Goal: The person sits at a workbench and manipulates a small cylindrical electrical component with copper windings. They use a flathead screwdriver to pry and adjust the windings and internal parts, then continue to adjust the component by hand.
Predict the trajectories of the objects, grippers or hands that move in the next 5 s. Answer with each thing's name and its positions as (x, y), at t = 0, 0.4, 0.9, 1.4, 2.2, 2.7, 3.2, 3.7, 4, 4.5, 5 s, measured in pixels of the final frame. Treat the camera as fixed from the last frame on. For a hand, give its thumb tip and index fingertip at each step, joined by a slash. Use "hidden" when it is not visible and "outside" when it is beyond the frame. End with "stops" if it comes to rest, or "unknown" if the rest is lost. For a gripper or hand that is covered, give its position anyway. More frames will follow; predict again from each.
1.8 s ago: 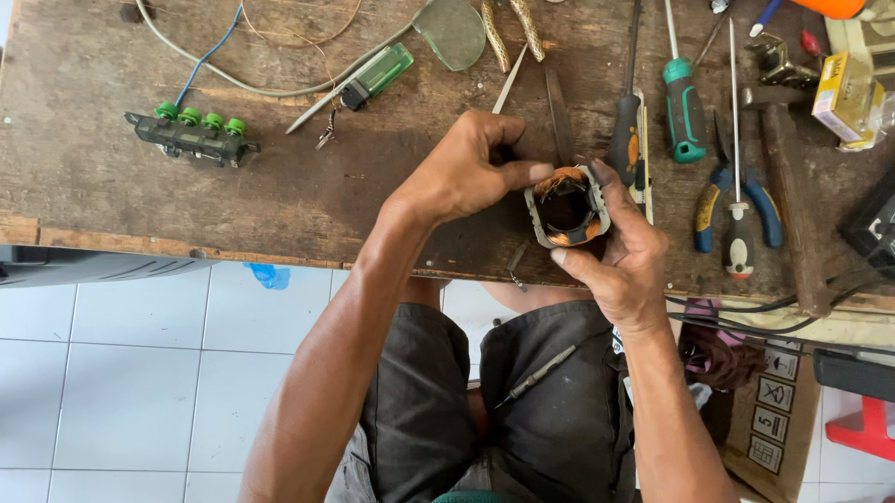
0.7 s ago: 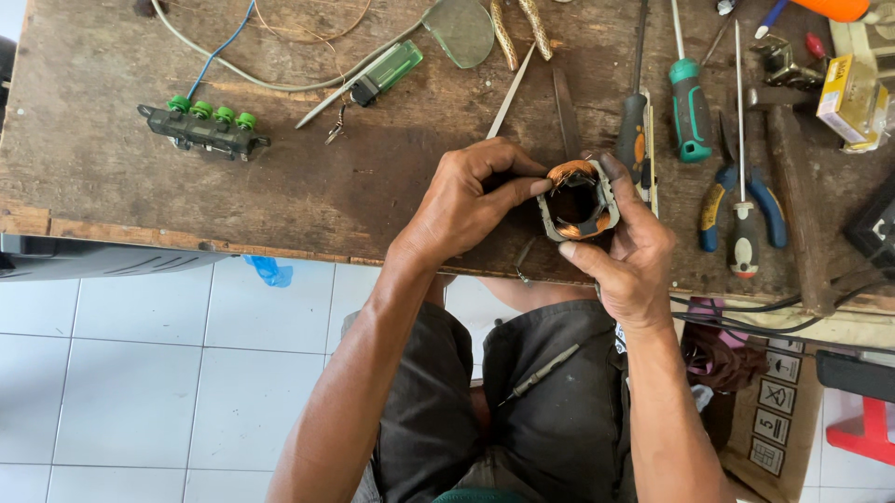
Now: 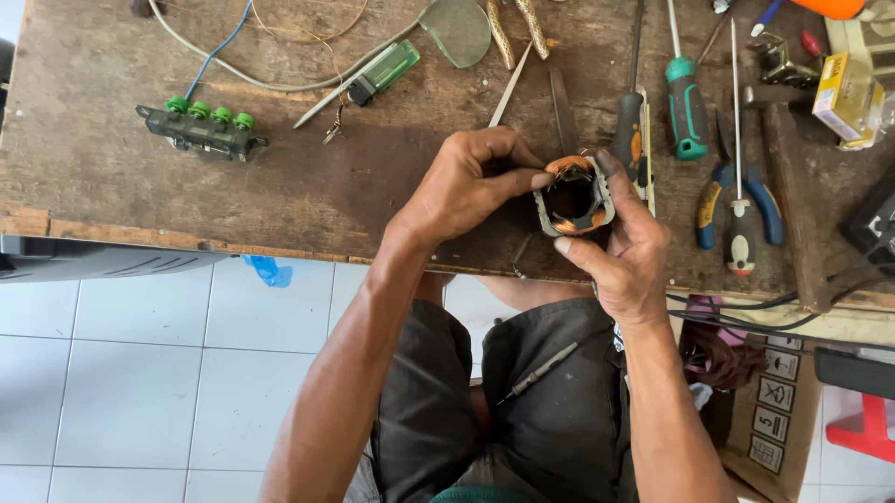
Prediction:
motor stator with copper windings: (573, 197) (575, 193) (574, 189) (575, 188) (574, 188) (574, 187) (572, 185) (572, 181) (550, 182) (536, 178) (539, 180)
left hand: (546, 179)/(546, 168) (539, 174)/(547, 164) (540, 170)/(547, 157) (549, 175)/(546, 160) (544, 168)/(547, 167) (551, 172)/(547, 164) (551, 166)/(545, 172) (547, 163)/(550, 155) (527, 165)/(529, 164) (507, 156)/(519, 151) (505, 160)/(522, 149)
right hand: (551, 243)/(599, 162) (553, 242)/(602, 161) (551, 237)/(603, 158) (546, 235)/(600, 158) (545, 233)/(600, 156) (550, 232)/(607, 157) (550, 232)/(609, 155) (546, 224)/(611, 151) (519, 227)/(592, 149) (512, 222)/(579, 143) (515, 220)/(580, 142)

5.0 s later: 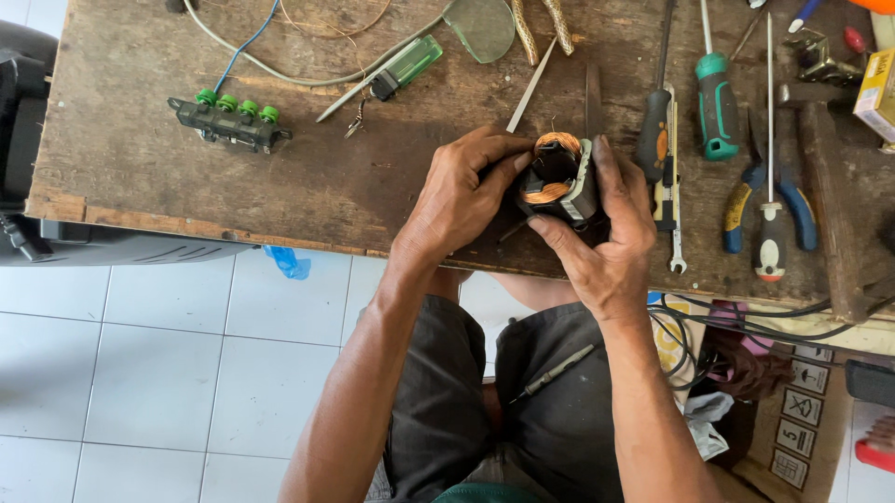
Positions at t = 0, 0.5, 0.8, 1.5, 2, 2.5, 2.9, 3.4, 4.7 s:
left hand: (525, 156)/(543, 146) (527, 154)/(539, 147) (527, 155)/(536, 147) (525, 176)/(516, 112) (526, 176)/(514, 104) (529, 165)/(530, 157) (529, 163)/(531, 156) (529, 159)/(530, 152) (534, 152)/(534, 147)

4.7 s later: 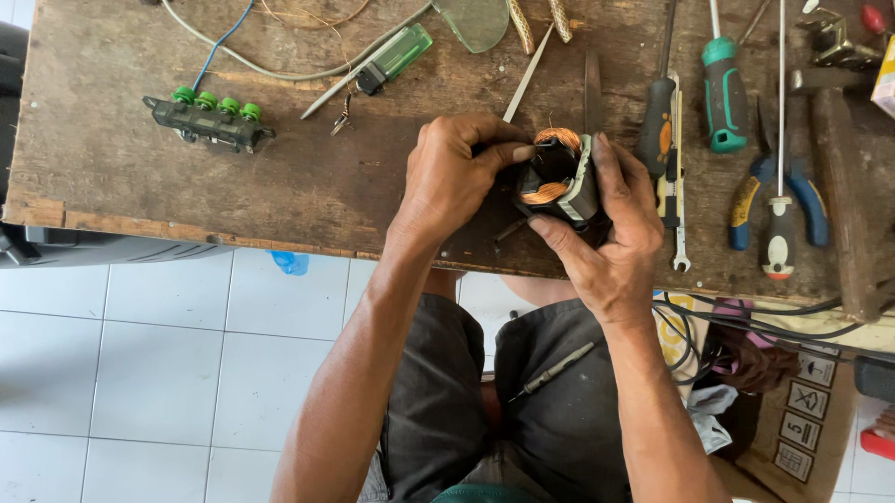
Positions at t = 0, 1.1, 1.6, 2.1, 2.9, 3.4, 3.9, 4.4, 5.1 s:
right hand: (537, 217)/(601, 139) (557, 216)/(612, 139) (555, 212)/(612, 137) (553, 213)/(609, 137) (555, 217)/(607, 143) (549, 219)/(608, 146) stops

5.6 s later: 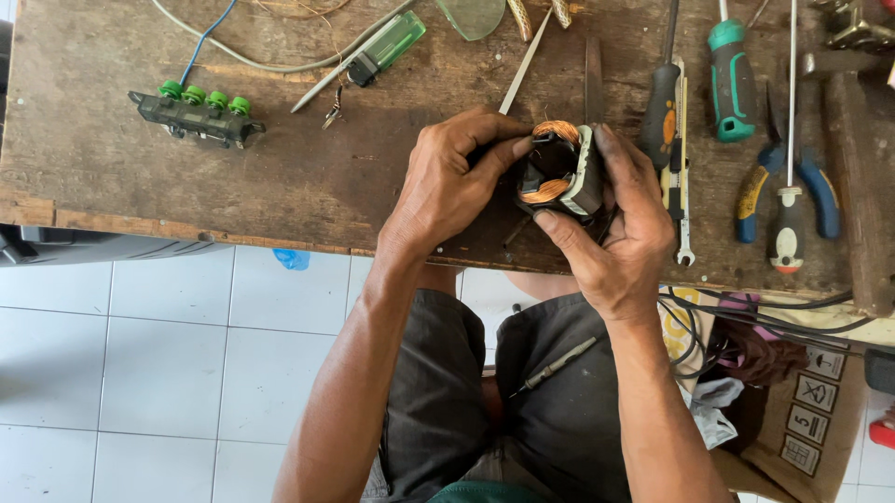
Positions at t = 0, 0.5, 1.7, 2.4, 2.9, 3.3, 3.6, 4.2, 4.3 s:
left hand: (528, 142)/(534, 132) (529, 144)/(535, 131) (525, 148)/(536, 135) (518, 147)/(529, 127) (516, 151)/(522, 136) (516, 153)/(523, 137) (513, 155)/(518, 136) (538, 143)/(542, 129) (528, 145)/(533, 134)
right hand: (543, 211)/(603, 134) (543, 212)/(602, 133) (545, 221)/(608, 136) (570, 221)/(628, 128) (538, 228)/(616, 130) (544, 236)/(619, 119) (531, 233)/(613, 121) (526, 212)/(617, 112) (514, 214)/(606, 108)

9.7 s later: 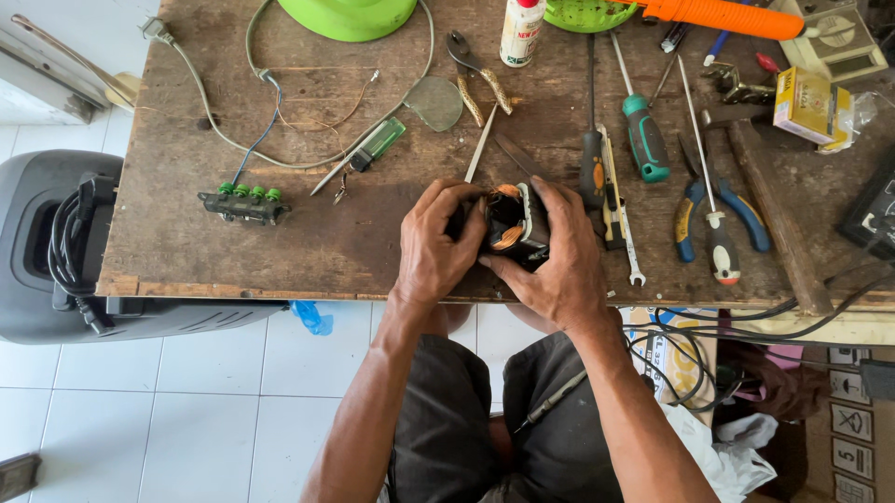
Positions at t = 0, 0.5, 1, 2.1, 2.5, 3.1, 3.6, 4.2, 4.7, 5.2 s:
motor stator with copper windings: (515, 218) (514, 219) (532, 207) (517, 218) (517, 218) (518, 218) (514, 207) (516, 213) (523, 213) (530, 204)
left hand: (483, 201)/(484, 191) (478, 194)/(479, 185) (488, 203)/(494, 192) (504, 216)/(491, 198) (497, 215)/(490, 202) (487, 209)/(492, 199) (482, 200)/(493, 190) (484, 201)/(490, 190) (489, 200)/(492, 193) (488, 194)/(493, 188)
right hand: (480, 256)/(534, 174) (483, 256)/(541, 177) (503, 242)/(557, 176) (481, 254)/(538, 197) (482, 252)/(537, 199) (482, 252)/(538, 198) (476, 247)/(540, 171) (488, 246)/(539, 188) (498, 244)/(547, 190) (506, 242)/(553, 175)

